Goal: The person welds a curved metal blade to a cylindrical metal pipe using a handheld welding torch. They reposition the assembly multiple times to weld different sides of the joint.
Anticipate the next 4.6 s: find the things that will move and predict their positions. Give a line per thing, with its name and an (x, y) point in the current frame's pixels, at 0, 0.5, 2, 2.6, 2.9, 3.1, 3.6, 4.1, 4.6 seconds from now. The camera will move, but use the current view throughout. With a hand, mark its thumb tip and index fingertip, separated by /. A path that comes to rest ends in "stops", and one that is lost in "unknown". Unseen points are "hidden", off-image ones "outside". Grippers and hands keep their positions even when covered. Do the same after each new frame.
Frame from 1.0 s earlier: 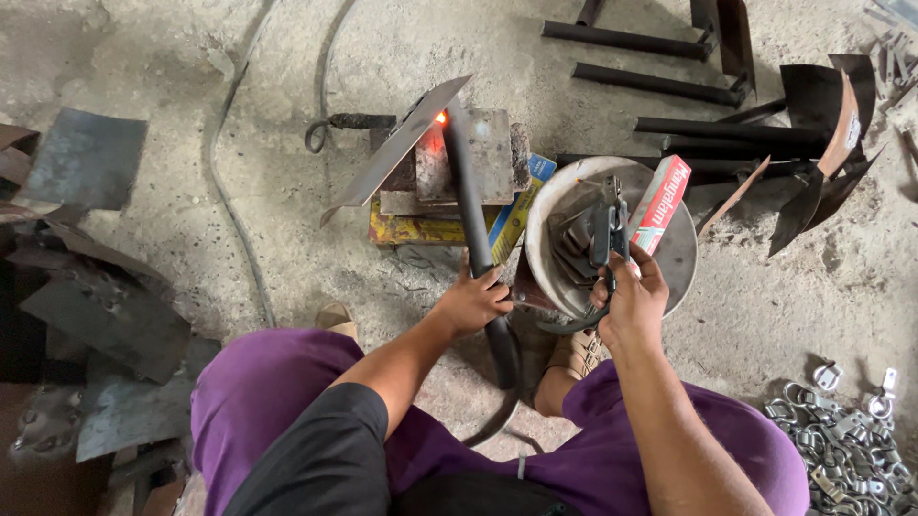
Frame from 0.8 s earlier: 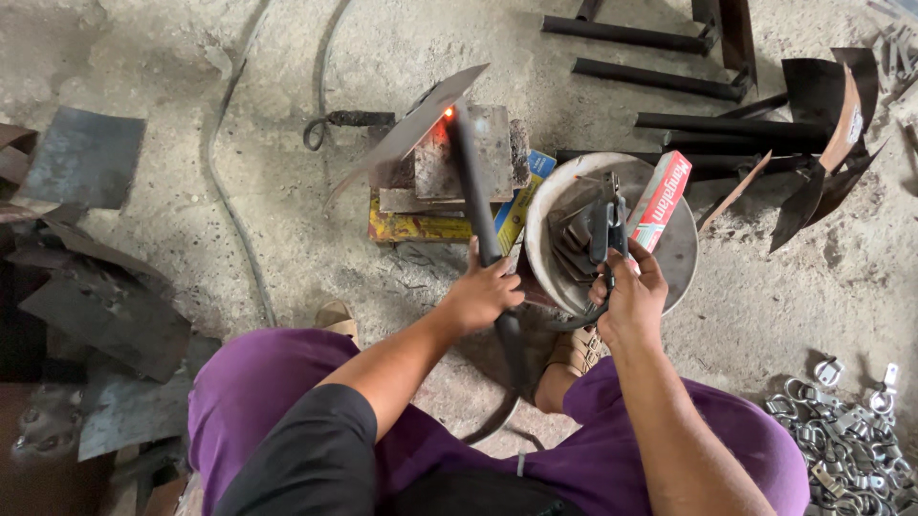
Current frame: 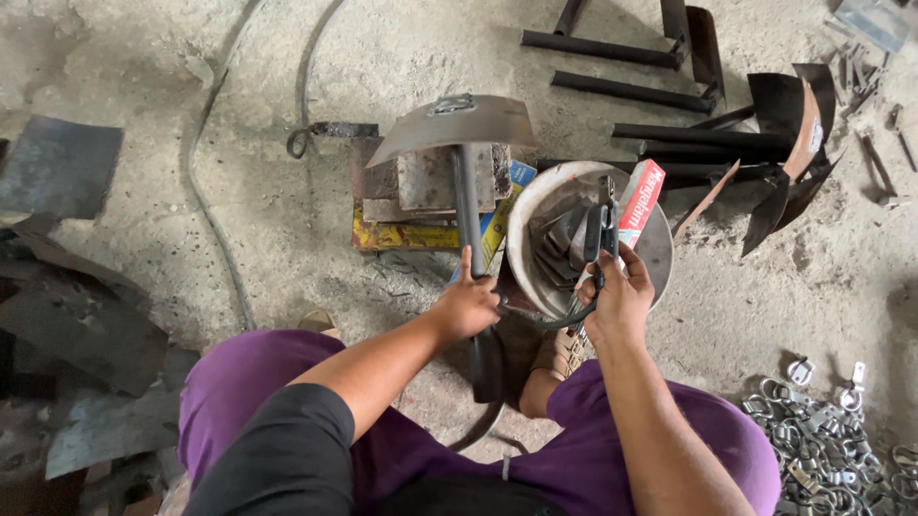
metal pipe with curved blade: (468, 208) (462, 209) (470, 233) (471, 237) (470, 238) (470, 239) (470, 241) stops
black welding torch (electrode holder): (604, 234) (606, 236) (521, 210) (511, 206) (511, 204) (511, 204) (510, 206) stops
left hand: (498, 320)/(494, 325) (486, 325)/(488, 329) (482, 355)/(479, 359) (483, 356)/(479, 356) (482, 354)/(479, 349) (479, 357)/(478, 350) (476, 359)/(474, 353) (477, 357)/(472, 360) (480, 358)/(472, 361)
right hand: (605, 252)/(612, 241) (607, 255)/(615, 243) (528, 222)/(534, 202) (508, 219)/(515, 207) (506, 216)/(512, 204) stops

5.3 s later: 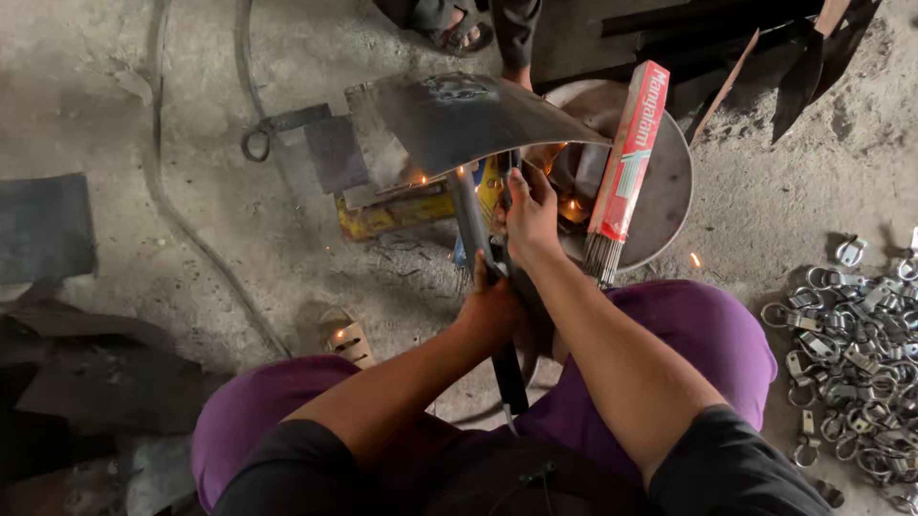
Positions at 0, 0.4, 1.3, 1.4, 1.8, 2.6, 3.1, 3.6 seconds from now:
right hand: (514, 167)/(511, 162) (492, 171)/(493, 157) (490, 177)/(493, 160) (495, 174)/(495, 158) (496, 174)/(497, 160) (501, 172)/(492, 168) (490, 179)/(493, 157) (493, 176)/(496, 157)

